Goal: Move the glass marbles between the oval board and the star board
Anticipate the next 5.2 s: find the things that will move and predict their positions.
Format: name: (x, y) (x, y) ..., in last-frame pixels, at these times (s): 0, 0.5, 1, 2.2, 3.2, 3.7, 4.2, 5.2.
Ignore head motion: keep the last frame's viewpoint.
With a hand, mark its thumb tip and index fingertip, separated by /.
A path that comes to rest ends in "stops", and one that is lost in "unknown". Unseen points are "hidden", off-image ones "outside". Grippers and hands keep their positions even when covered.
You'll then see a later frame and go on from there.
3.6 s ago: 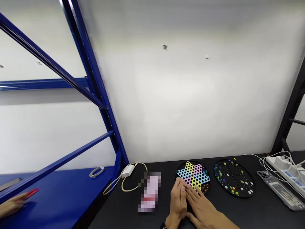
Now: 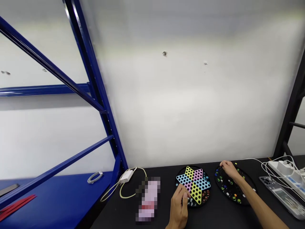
right hand: (221, 161)/(222, 167) (215, 171)/(216, 170) (217, 169)/(222, 175) (228, 167)/(227, 162) (220, 156)/(222, 162) (214, 166)/(219, 169) (219, 153)/(222, 161) (190, 175)/(190, 168)

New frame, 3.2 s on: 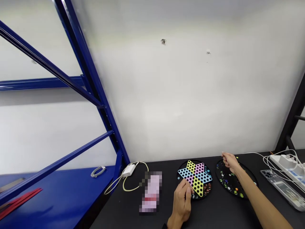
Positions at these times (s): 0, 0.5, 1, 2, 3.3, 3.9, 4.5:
right hand: (221, 151)/(223, 157) (214, 161)/(219, 163) (220, 147)/(223, 156) (191, 169)/(191, 162) (241, 173)/(241, 177) (235, 176)/(242, 185) (228, 188)/(232, 196)

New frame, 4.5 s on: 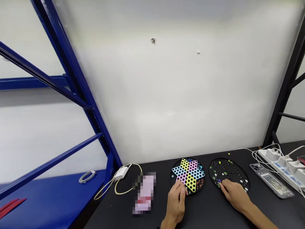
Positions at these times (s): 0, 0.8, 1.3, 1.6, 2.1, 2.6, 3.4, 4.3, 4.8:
right hand: (221, 184)/(224, 192) (217, 162)/(221, 163) unknown

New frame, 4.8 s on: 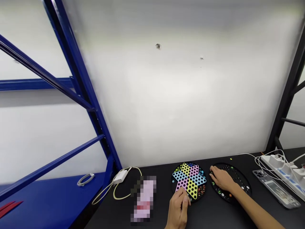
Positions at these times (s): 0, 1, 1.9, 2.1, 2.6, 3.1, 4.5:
right hand: (211, 173)/(211, 173) (227, 166)/(230, 167) (231, 166)/(232, 165) (232, 167)/(231, 168) (232, 160)/(231, 169) (211, 176)/(212, 179) (229, 194)/(229, 195)

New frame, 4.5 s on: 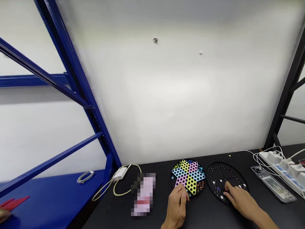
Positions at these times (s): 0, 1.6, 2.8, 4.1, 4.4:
round black game board lid with printed face: (227, 183) (227, 183) (227, 183) (193, 187) (187, 178)
left hand: (184, 190)/(187, 203) (179, 196)/(185, 208) (181, 194)/(186, 207) (164, 179)/(170, 176) (176, 188)/(172, 174)
right hand: (227, 190)/(227, 191) (167, 160)/(173, 170) (174, 182)/(171, 177) (203, 159)/(201, 160) (195, 167)/(195, 161)

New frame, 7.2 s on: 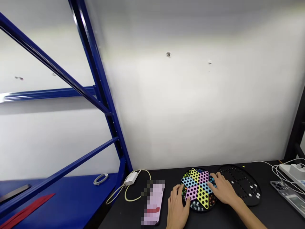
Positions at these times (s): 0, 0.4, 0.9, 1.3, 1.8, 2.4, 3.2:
colorful star checkers board: (198, 188) (199, 189) (199, 191) (199, 191) (200, 191) (199, 191) (200, 197)
left hand: (186, 198)/(184, 186) (187, 198)/(186, 188) (187, 197)/(187, 189) (187, 197)/(186, 189) (187, 197)/(186, 189) (191, 204)/(185, 184) (191, 200)/(187, 185)
right hand: (211, 182)/(211, 176) (211, 179)/(210, 179) (213, 182)/(214, 188) (214, 181)/(214, 190) (227, 174)/(229, 184) (212, 182)/(211, 179) (201, 174)/(202, 180)

